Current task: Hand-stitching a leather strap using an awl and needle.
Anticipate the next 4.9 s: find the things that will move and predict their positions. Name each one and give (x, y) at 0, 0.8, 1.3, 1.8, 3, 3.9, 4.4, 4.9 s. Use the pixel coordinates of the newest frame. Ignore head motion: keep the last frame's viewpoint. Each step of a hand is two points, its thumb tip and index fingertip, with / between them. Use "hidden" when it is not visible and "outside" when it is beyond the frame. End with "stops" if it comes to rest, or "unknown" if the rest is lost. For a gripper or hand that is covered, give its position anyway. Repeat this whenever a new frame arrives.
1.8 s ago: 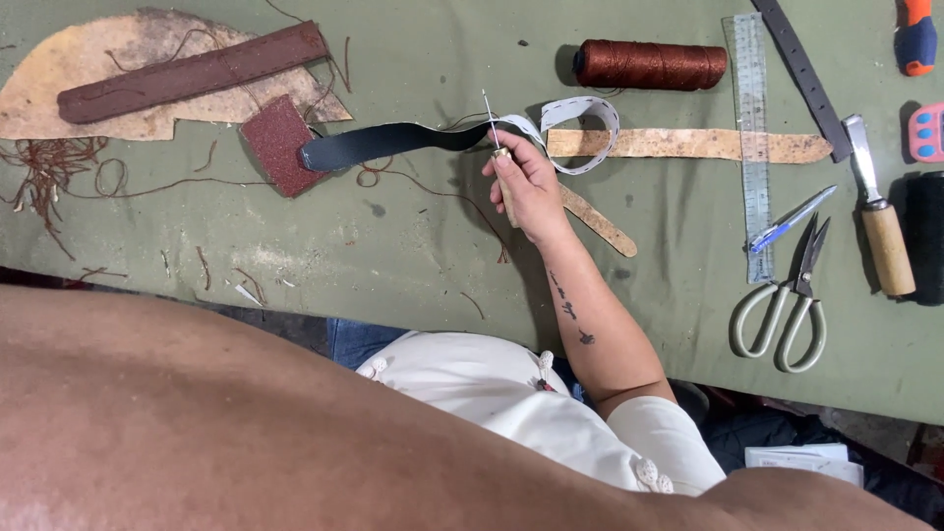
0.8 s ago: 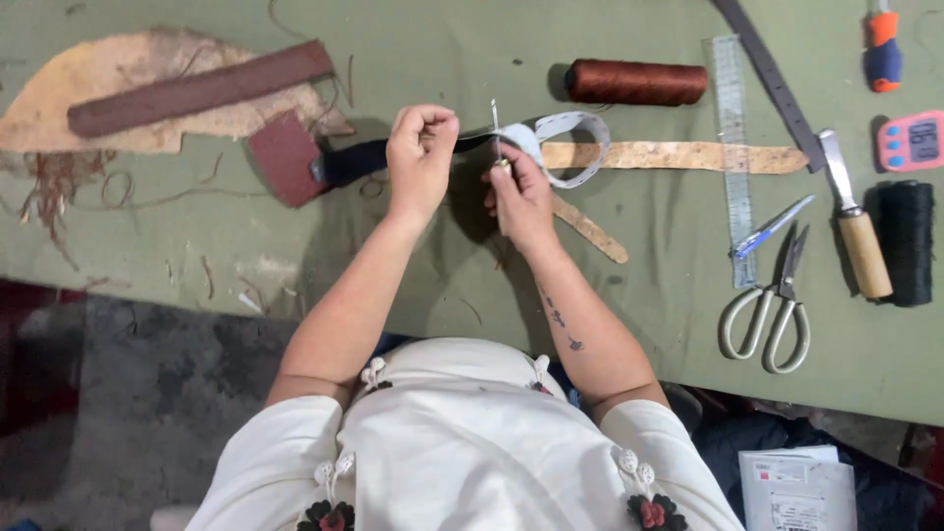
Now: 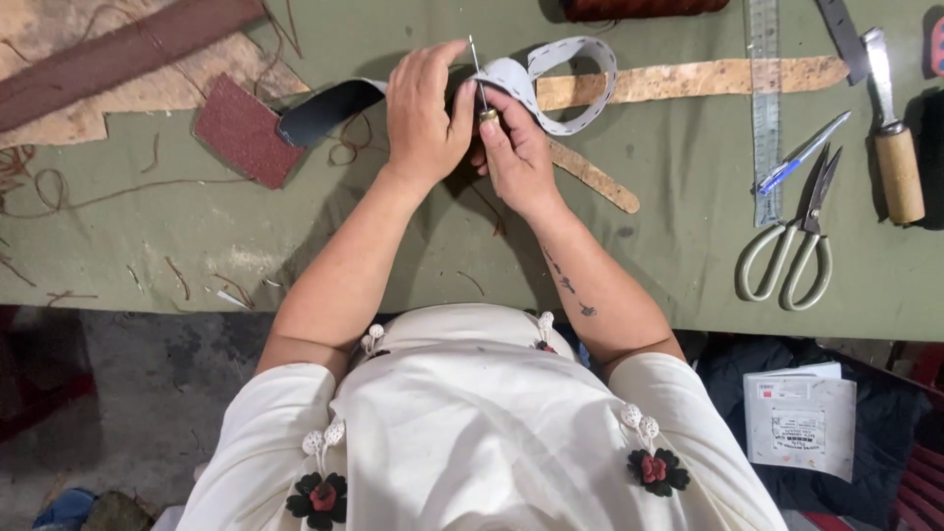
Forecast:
wooden-handled stitching awl: (488, 121) (487, 129) (486, 129) (489, 130) (480, 131) (480, 138) (498, 132) (485, 149)
brown stitching thread: (351, 145) (448, 171) (375, 129) (363, 161) (339, 131) (334, 128) (319, 109) (319, 109)
left hand: (468, 80)/(465, 47) (449, 63)/(454, 66) (286, 67)/(288, 67) (301, 144)/(295, 125) (449, 88)/(453, 90) (418, 67)/(421, 77) (480, 113)/(478, 90) (448, 110)/(452, 104)
right hand: (486, 123)/(480, 91) (484, 127)/(471, 98) (484, 128)/(470, 98) (485, 131)/(473, 101) (478, 136)/(469, 103) (475, 139)/(465, 112) (498, 121)/(483, 92) (488, 138)/(468, 110)

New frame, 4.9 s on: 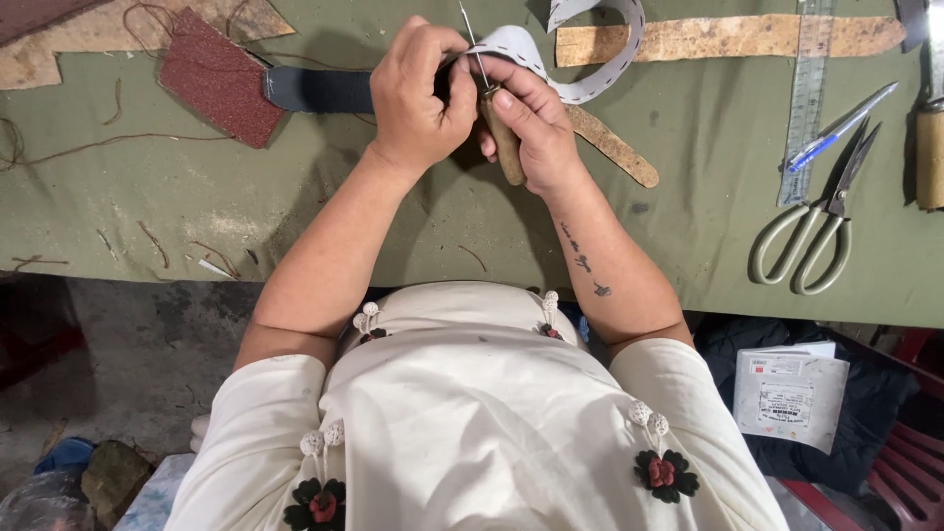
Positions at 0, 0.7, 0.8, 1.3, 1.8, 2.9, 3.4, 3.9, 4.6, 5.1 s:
wooden-handled stitching awl: (494, 109) (483, 97) (480, 97) (485, 104) (485, 103) (490, 105) (559, 86) (800, 139) (712, 172) (478, 109)
black leather strap with grey backing: (501, 40) (496, 26) (493, 23) (496, 25) (490, 20) (489, 16) (489, 14) (488, 15) (472, 10) (449, 19)
brown stitching thread: (317, 62) (317, 62) (317, 62) (317, 62) (317, 62) (317, 62) (507, 37) (639, 62) (618, 126) (573, 131)
left hand: (454, 62)/(459, 55) (449, 26)/(444, 35) (438, 20)/(437, 31) (437, 19)/(436, 35) (440, 20)/(439, 35) (460, 43)/(457, 60) (458, 39)/(454, 55) (460, 37)/(459, 55) (439, 27)/(442, 42) (422, 27)/outside
right hand: (498, 97)/(476, 61) (480, 98)/(471, 47) (478, 101)/(469, 51) (486, 104)/(471, 61) (485, 110)/(469, 68) (488, 107)/(467, 82) (564, 65)/(557, 34) (842, 119)/(834, 88) (741, 121)/(811, 82) (432, 117)/(478, 28)

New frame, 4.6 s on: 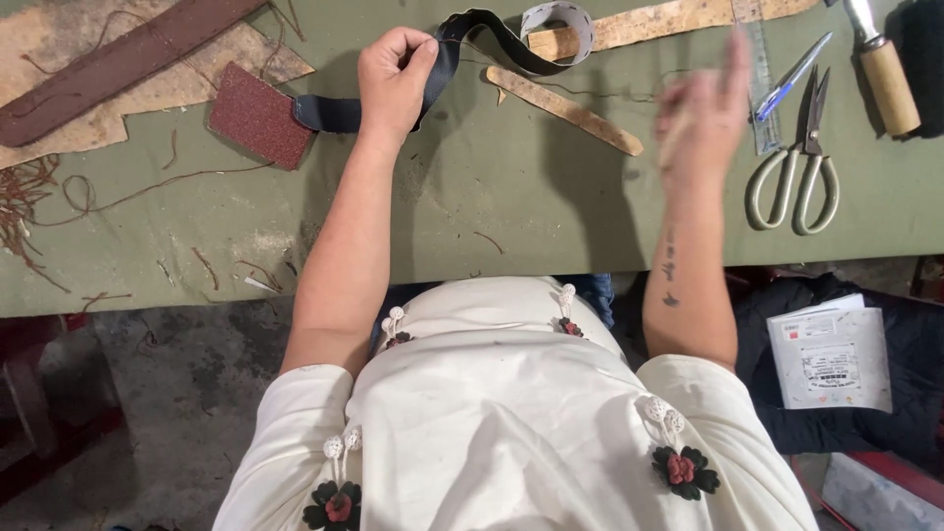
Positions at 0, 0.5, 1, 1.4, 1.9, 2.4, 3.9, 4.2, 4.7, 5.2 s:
wooden-handled stitching awl: (681, 121) (472, 100) (489, 103) (500, 102) (505, 101) (613, 63) (464, 108) stops
black leather strap with grey backing: (454, 27) (438, 33) (465, 34) (464, 27) (455, 6) (428, 45) (431, 34) stops
brown stitching thread: (590, 93) (552, 96) (552, 96) (552, 96) (552, 96) (550, 69) (509, 51) stops
left hand: (430, 45)/(434, 57) (417, 44)/(418, 11) (468, 78)/(450, 7) (468, 81)/(475, 19) (456, 67)/(469, 57) (395, 30)/(394, 42) (423, 63)/(431, 61) (421, 63)/(430, 61) (428, 68)/(431, 54) (428, 50)/(427, 57)
right hand: (693, 70)/(742, 30) (435, 109)/(461, 38) (457, 107)/(493, 34) (468, 98)/(516, 32) (481, 104)/(486, 35) (653, 1)/outside (460, 120)/(449, 75) stops

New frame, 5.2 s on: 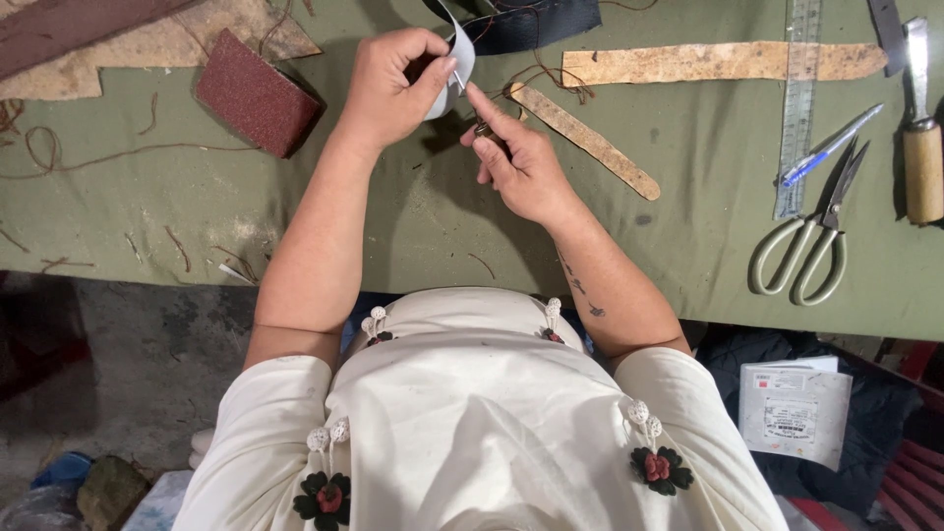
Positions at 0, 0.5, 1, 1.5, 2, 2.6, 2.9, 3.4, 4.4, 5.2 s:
wooden-handled stitching awl: (484, 130) (487, 127) (485, 122) (483, 126) (480, 124) (485, 118) (507, 109) (519, 109) (499, 135) (493, 142)
black leather strap with grey backing: (460, 40) (468, 23) (472, 20) outside (469, 0) (475, 13) (482, 24) (457, 60) (466, 108) (471, 101)
left hand: (454, 60)/(452, 66) (461, 49)/(455, 57) (461, 52)/(461, 60) (458, 57)/(457, 64) (463, 60)/(458, 66) (479, 76)/(478, 76) (478, 83)/(477, 56) (292, 63)/(306, 56) (469, 50)/(486, 74) (539, 33)/(504, 42)
right hand: (477, 141)/(471, 90) (480, 133)/(473, 82) (479, 128)/(472, 78) (479, 131)/(473, 83) (480, 131)/(472, 86) (484, 119)/(476, 79) (501, 114)/(505, 67) (515, 114)/(514, 71) (496, 141)/(476, 115) (488, 141)/(467, 115)

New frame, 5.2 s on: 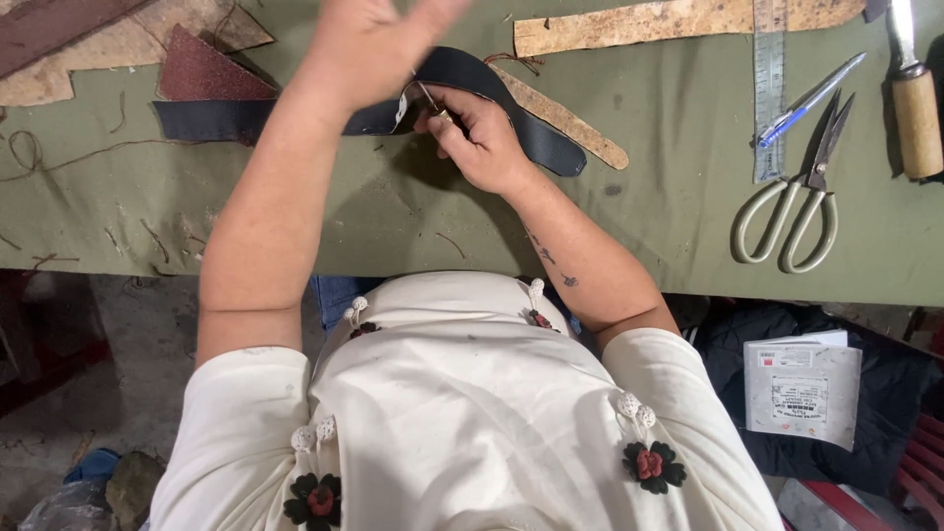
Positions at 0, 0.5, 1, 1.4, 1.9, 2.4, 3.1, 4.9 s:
wooden-handled stitching awl: (443, 118) (462, 104) (453, 101) (445, 105) (434, 97) (453, 107) (456, 101) (439, 108)
black leather strap with grey backing: (416, 77) (411, 71) (403, 75) (389, 87) (388, 76) (401, 59) (415, 52) (411, 71)
brown stitching thread: (509, 58) (505, 60) (498, 59) (496, 62) (484, 60) (498, 62) (504, 62) hidden
left hand: outside/(431, 11) (424, 27)/(437, 21) (413, 48)/(423, 31) (409, 39)/(395, 47) (400, 40)/(403, 35) (394, 18)/(366, 51) (418, 50)/(423, 29) unknown
right hand: (435, 116)/(416, 92) (457, 93)/(443, 55) (443, 80)/(431, 49) (431, 75)/(421, 45) (432, 100)/(411, 59) (438, 91)/(425, 68) (446, 82)/(434, 54) (432, 104)/(410, 82)

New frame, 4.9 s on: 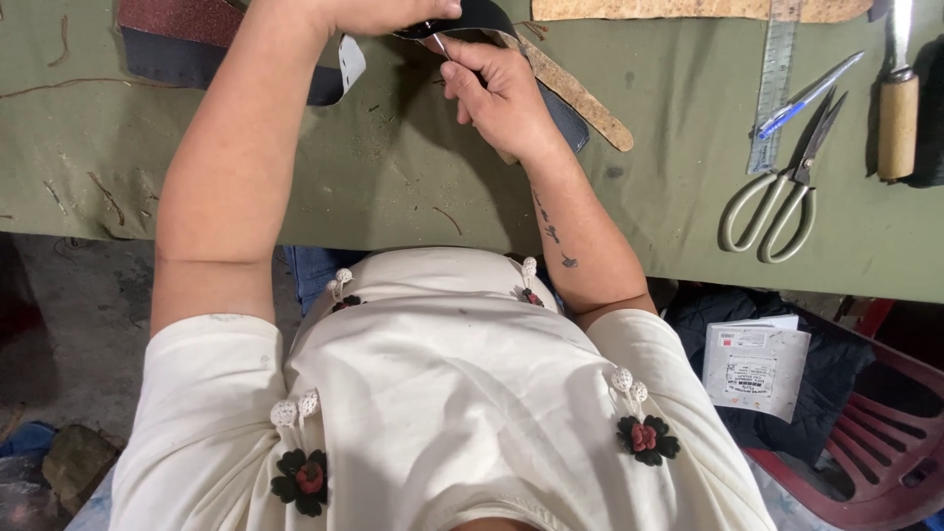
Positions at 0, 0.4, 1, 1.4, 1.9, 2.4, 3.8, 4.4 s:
wooden-handled stitching awl: (454, 71) (479, 60) (483, 69) (480, 58) (477, 56) (472, 55) (468, 48) (460, 56)
black leather strap with grey backing: (428, 27) outside outside outside outside outside outside outside
right hand: (448, 66)/(425, 39) (468, 38)/(454, 6) (472, 44)/(461, 15) (469, 41)/(458, 17) (466, 43)/(452, 15) (460, 52)/(458, 6) (458, 55)/outside (454, 61)/(451, 6)

